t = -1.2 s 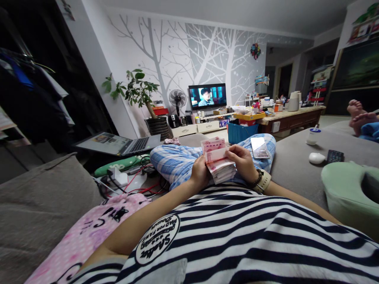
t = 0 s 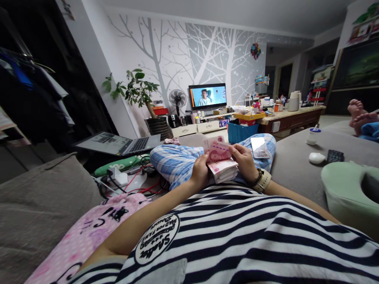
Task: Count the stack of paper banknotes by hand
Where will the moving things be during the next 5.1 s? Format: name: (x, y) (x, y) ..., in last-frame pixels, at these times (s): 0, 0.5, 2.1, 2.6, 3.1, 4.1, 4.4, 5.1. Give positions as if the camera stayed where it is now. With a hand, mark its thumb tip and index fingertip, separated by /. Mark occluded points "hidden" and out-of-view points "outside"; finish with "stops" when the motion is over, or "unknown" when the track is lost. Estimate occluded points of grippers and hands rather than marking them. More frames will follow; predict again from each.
right hand: (228, 146)/(233, 157) (228, 148)/(230, 156) (228, 147)/(231, 147) (227, 148)/(230, 156) (227, 149)/(230, 154) (229, 147)/(230, 158) (227, 147)/(231, 149) (227, 147)/(230, 151)

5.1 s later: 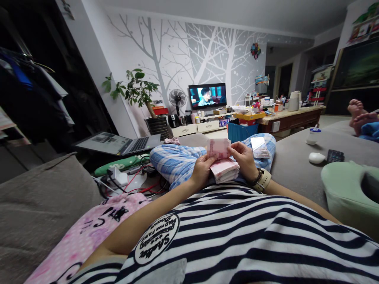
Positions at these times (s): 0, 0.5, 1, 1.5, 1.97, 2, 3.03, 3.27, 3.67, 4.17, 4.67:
left hand: (219, 155)/(221, 154) (217, 152)/(221, 154) (217, 153)/(221, 155) (217, 157)/(218, 157) (213, 150)/(218, 153) (213, 150)/(218, 153) (211, 150)/(211, 154) (212, 151)/(211, 154) (212, 151)/(210, 154) (210, 154)/(209, 153) (211, 151)/(209, 153)

